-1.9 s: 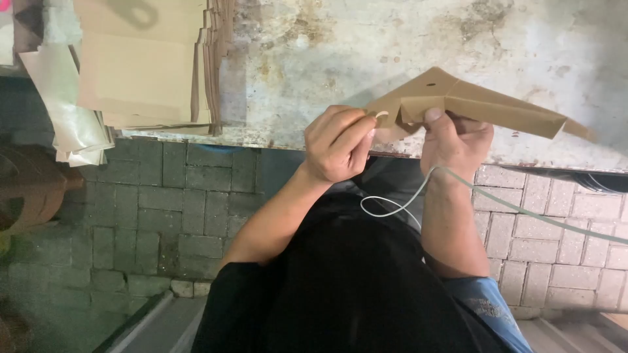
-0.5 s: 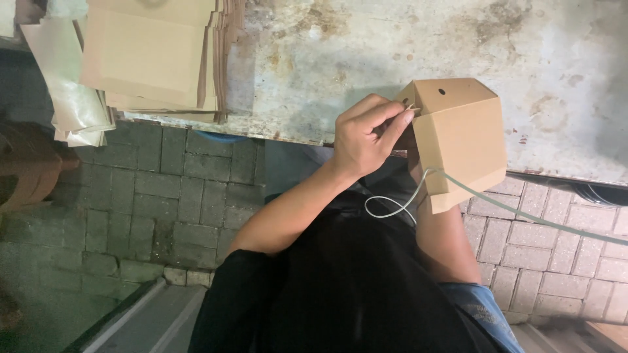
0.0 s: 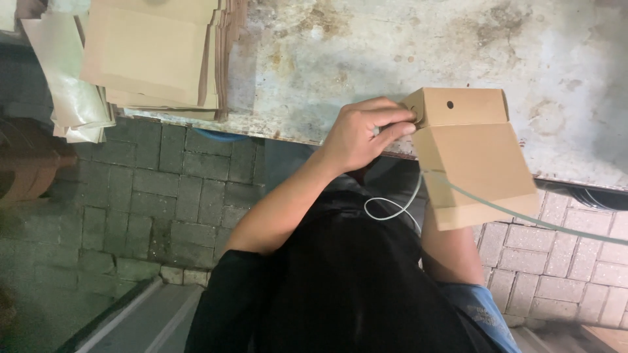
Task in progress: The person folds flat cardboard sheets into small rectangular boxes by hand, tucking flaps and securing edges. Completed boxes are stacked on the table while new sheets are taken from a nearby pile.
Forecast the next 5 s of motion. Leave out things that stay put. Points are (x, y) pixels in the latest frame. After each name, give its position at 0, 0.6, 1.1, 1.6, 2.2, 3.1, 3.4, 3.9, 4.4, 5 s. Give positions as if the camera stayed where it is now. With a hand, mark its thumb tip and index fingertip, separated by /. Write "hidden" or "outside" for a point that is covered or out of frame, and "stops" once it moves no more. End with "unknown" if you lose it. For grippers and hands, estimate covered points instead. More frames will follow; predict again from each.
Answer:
brown cardboard box: (467, 149) (482, 119) (397, 109) (392, 115) (376, 95) (367, 84) (363, 80) (363, 83) (362, 89) (381, 126)
left hand: (411, 121)/(420, 116) (415, 140)/(422, 105) (349, 98)/(353, 63) (358, 96)/(358, 99) (460, 157)/(431, 136) (386, 132)/(380, 119) (394, 124)/(398, 128) (401, 135)/(409, 133) (403, 138)/(410, 131) (357, 93)/(330, 41)
right hand: (433, 133)/(435, 132) (439, 115)/(445, 117) (474, 110)/(477, 86) (426, 110)/(425, 113) (451, 157)/(446, 134) (407, 128)/(413, 131) (409, 134)/(412, 135) (408, 135)/(414, 132) (408, 130)/(421, 126) (443, 118)/(452, 120)

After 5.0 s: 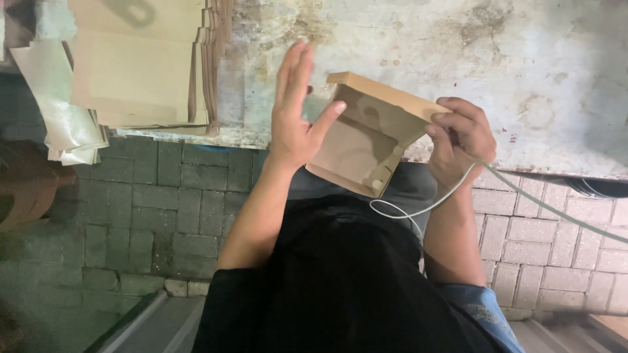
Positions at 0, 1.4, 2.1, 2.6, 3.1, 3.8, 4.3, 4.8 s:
brown cardboard box: (371, 129) (443, 100) (421, 103) (413, 103) (421, 109) (401, 104) (406, 103) (399, 96)
left hand: (343, 99)/(313, 50) (405, 141)/(408, 138) (400, 162)/(394, 153) (394, 162)/(408, 150) (395, 166)/(406, 156) (359, 116)/(372, 102) (374, 133)/(390, 105) (377, 140)/(381, 110)
right hand: (431, 118)/(440, 120) (417, 145)/(424, 143) (392, 159)/(402, 149) (391, 156)/(397, 153) (383, 158)/(386, 153) (424, 152)/(451, 110) (380, 153)/(393, 124) (377, 146)/(388, 115)

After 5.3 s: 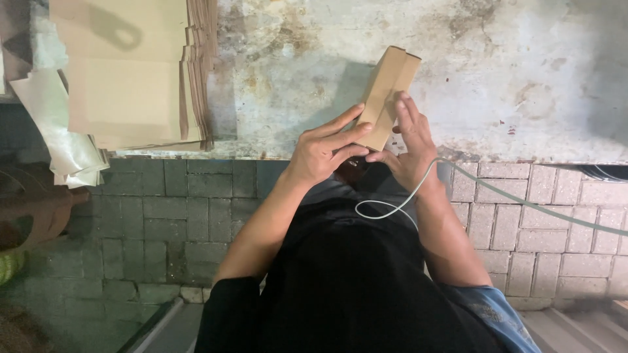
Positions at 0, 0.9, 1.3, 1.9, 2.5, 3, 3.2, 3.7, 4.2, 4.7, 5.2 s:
brown cardboard box: (387, 98) outside outside outside outside hidden hidden hidden hidden hidden hidden
brown cardboard box blank: (125, 59) (125, 59) (125, 59) (106, 55) (336, 56) (349, 83) (333, 76) (321, 77) (337, 71) (341, 79) (345, 75)
left hand: (371, 148)/(372, 128) (367, 146)/(364, 135) (299, 127)/(294, 127) (185, 109)/(165, 99) (246, 152)/(249, 159) (398, 179)/(384, 139) (366, 163)/(362, 158) (346, 169)/(340, 164) (362, 157)/(351, 168) (359, 153)/(364, 162) (365, 153)/(370, 155)
right hand: (366, 157)/(401, 101) outside outside (436, 82)/(436, 83) (500, 71)/(433, 73) (436, 135)/(419, 119) (433, 149)/(408, 138) (393, 123)/(390, 117) (397, 134)/(398, 137) (373, 153)/(382, 150) (374, 149)/(382, 146)

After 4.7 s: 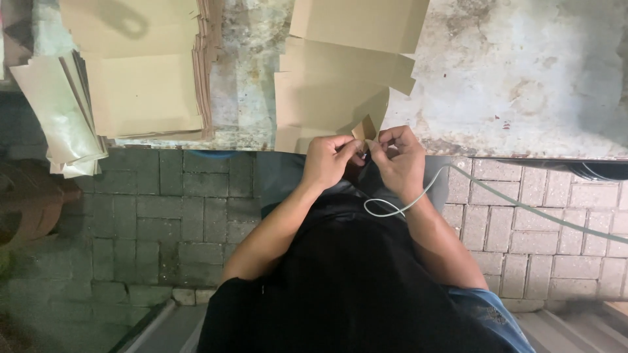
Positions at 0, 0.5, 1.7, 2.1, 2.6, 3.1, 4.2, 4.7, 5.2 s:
brown cardboard box blank: (345, 64) (348, 61) (323, 77) (346, 66) (394, 64) (416, 69) (359, 70) (322, 73) (330, 75)
left hand: (360, 142)/(364, 152) (366, 143)/(370, 145) (311, 136)/(298, 130) (324, 136)/(323, 125) (357, 146)/(346, 132) (359, 139)/(361, 135) (330, 140)/(318, 142) (372, 93)/(351, 85) (362, 83)/(370, 80)
right hand: (374, 144)/(383, 141) (374, 141)/(382, 138) (391, 112)/(403, 117) (349, 156)/(357, 155) (365, 145)/(365, 152) (362, 149)/(361, 139) (414, 110)/(447, 83) (366, 121)/(373, 94) (394, 111)/(392, 114)

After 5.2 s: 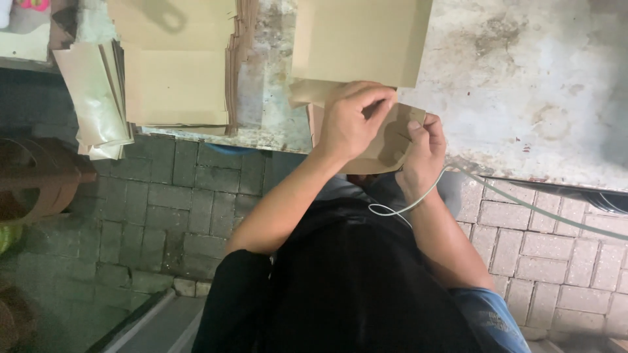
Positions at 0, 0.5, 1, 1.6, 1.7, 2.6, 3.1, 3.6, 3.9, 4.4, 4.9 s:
brown cardboard box blank: (358, 83) (350, 121) (340, 129) (346, 138) (346, 138) (411, 79) (470, 96) (480, 112) (464, 130) (462, 144) (462, 158)
left hand: (389, 94)/(398, 91) (392, 118)/(391, 109) (373, 122)/(373, 111) (410, 125)/(398, 125) (402, 126)/(390, 126) (361, 95)/(344, 76) (392, 134)/(411, 128) (393, 125)/(388, 118) (401, 122)/(392, 119) (398, 120)/(391, 122) (402, 127)/(403, 127)
right hand: (416, 123)/(413, 126) (406, 117)/(406, 127) (408, 127)/(406, 134) (398, 125)/(406, 128) (401, 126)/(405, 131) (402, 137)/(411, 119) (411, 101)/(415, 102) (417, 116)/(424, 119) (407, 122)/(404, 123) (413, 119)/(408, 117) (431, 139)/(424, 136)

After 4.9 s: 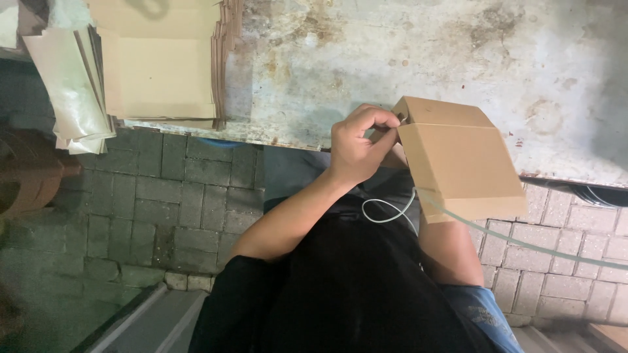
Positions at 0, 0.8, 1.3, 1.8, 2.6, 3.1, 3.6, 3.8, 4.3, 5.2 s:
brown cardboard box blank: (456, 155) (439, 142) (396, 92) (383, 116) (365, 77) (370, 86) (363, 91) (359, 92) (364, 88) (386, 122)
left hand: (396, 124)/(397, 125) (393, 129)/(396, 111) (342, 92)/(352, 76) (362, 88)/(358, 94) (400, 104)/(405, 100) (412, 126)/(412, 119) (415, 138)/(411, 124) (414, 139)/(420, 123) (402, 132)/(408, 111) (362, 84)/(363, 74)
right hand: (425, 134)/(418, 131) (423, 119)/(406, 112) (481, 95)/(487, 69) (404, 114)/(422, 109) (422, 120)/(421, 106) (426, 123)/(424, 121) (419, 129)/(421, 127) (417, 128)/(425, 129) (410, 119)/(413, 115) (446, 109)/(453, 112)

